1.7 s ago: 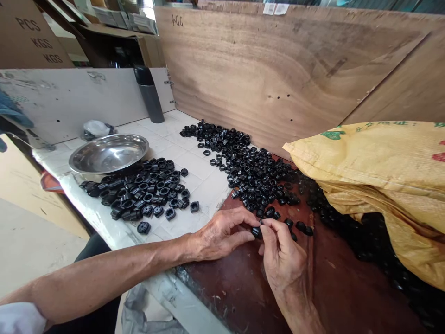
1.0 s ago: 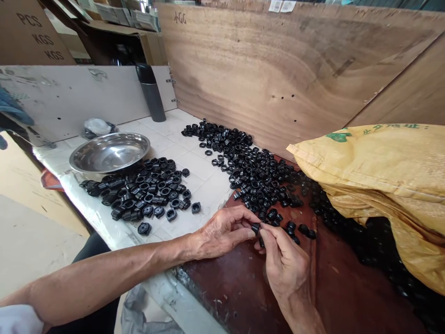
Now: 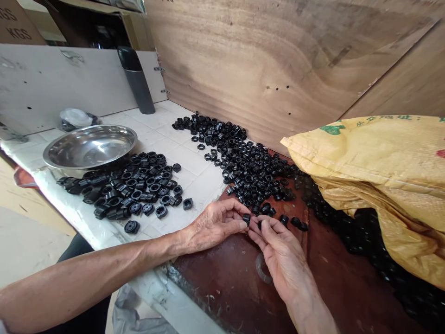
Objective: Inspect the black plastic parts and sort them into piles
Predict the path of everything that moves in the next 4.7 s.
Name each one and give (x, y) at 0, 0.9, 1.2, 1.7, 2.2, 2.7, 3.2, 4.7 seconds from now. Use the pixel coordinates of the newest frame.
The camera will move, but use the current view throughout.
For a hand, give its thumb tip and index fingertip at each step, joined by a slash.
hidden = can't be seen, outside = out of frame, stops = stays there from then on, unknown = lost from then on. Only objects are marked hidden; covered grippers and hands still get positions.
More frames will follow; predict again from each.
black plastic part: (246, 219) (251, 223) (249, 225) (250, 227) (250, 223) (250, 223) (250, 222) hidden
left hand: (252, 225)/(250, 217) (251, 227)/(253, 219) (251, 230)/(256, 223) (254, 232)/(257, 224) (252, 230)/(254, 221) (251, 228)/(254, 220) (250, 227)/(250, 219) (227, 200)/(237, 185)
right hand: (262, 219)/(259, 219) (259, 228)/(254, 221) (259, 224)/(255, 228) (259, 225)/(256, 236) (254, 228)/(253, 222) (256, 230)/(252, 233) (253, 228)/(251, 226) (247, 235)/(242, 229)

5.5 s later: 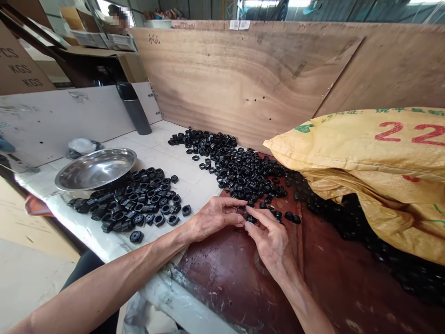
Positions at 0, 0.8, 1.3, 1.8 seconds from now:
right hand: (248, 221)/(246, 207) (253, 219)/(247, 213) (251, 219)/(253, 213) (253, 220)/(251, 216)

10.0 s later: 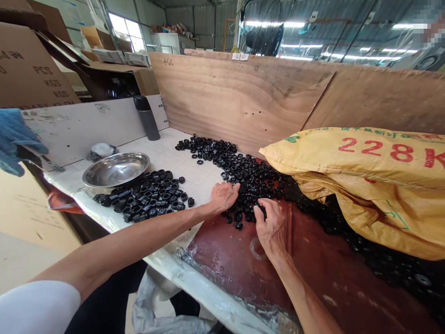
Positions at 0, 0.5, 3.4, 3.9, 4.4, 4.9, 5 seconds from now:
black plastic part: hidden (240, 227) hidden hidden hidden (234, 213) (231, 213)
left hand: (238, 184)/(235, 193) (226, 185)/(225, 192) unknown
right hand: (257, 207)/(256, 203) (242, 220)/(241, 222) unknown

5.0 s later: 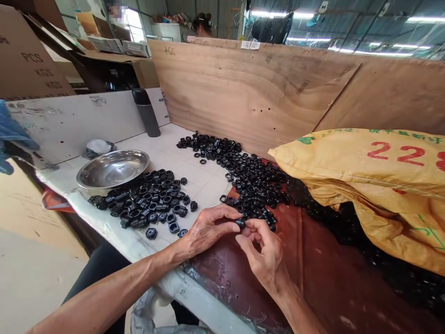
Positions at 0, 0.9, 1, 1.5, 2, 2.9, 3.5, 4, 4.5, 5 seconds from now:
handful of black plastic parts: hidden hidden hidden (170, 213) (176, 198) (129, 169) (116, 168) (116, 168) (116, 168) hidden
handful of black plastic parts: hidden hidden hidden hidden hidden hidden (157, 186) (155, 189) (138, 179) (116, 158)
left hand: (241, 230)/(242, 222) (195, 243)/(197, 239) (183, 241)/(186, 227) (149, 224)/(130, 191) (158, 192)/(154, 187) (98, 146)/(109, 159) (146, 217)/(122, 186) (149, 198)/(149, 181) (133, 178)/(135, 169) (108, 161)/(105, 155)
right hand: (244, 234)/(244, 232) (220, 256)/(224, 246) (208, 258)/(215, 236) (158, 231)/(179, 193) (160, 203)/(166, 187) (107, 151)/(107, 156) (159, 207)/(171, 173) (152, 182)/(159, 180) (136, 162)/(137, 165) (126, 149)/(130, 153)

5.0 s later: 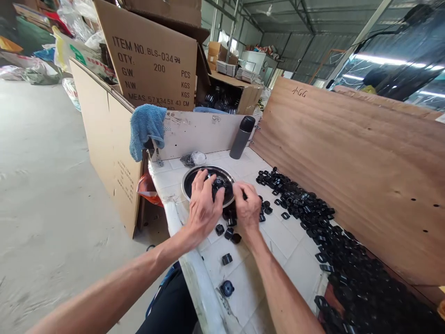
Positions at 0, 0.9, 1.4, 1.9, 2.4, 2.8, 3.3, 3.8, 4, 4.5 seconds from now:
handful of black plastic parts: hidden (242, 226) (236, 195) (215, 187) hidden hidden hidden hidden hidden hidden
handful of black plastic parts: hidden hidden hidden (229, 215) (229, 215) (229, 231) (234, 223) (219, 186) (216, 186) hidden
left hand: (218, 195)/(215, 185) (235, 240)/(243, 218) (236, 201)/(243, 197) (209, 195)/(208, 192) (221, 242)/(209, 208) (234, 245)/(230, 213) (232, 234)/(240, 217) (222, 184)/(228, 179) (215, 187)/(219, 183) (237, 293)/(229, 230)
right hand: (234, 185)/(230, 185) (239, 222)/(242, 213) (244, 186)/(236, 187) (235, 178)/(232, 176) (235, 196)/(230, 200) (231, 214)/(226, 207) (238, 211)/(234, 212) (227, 171)/(218, 173) (242, 183)/(240, 184) (240, 283)/(243, 238)

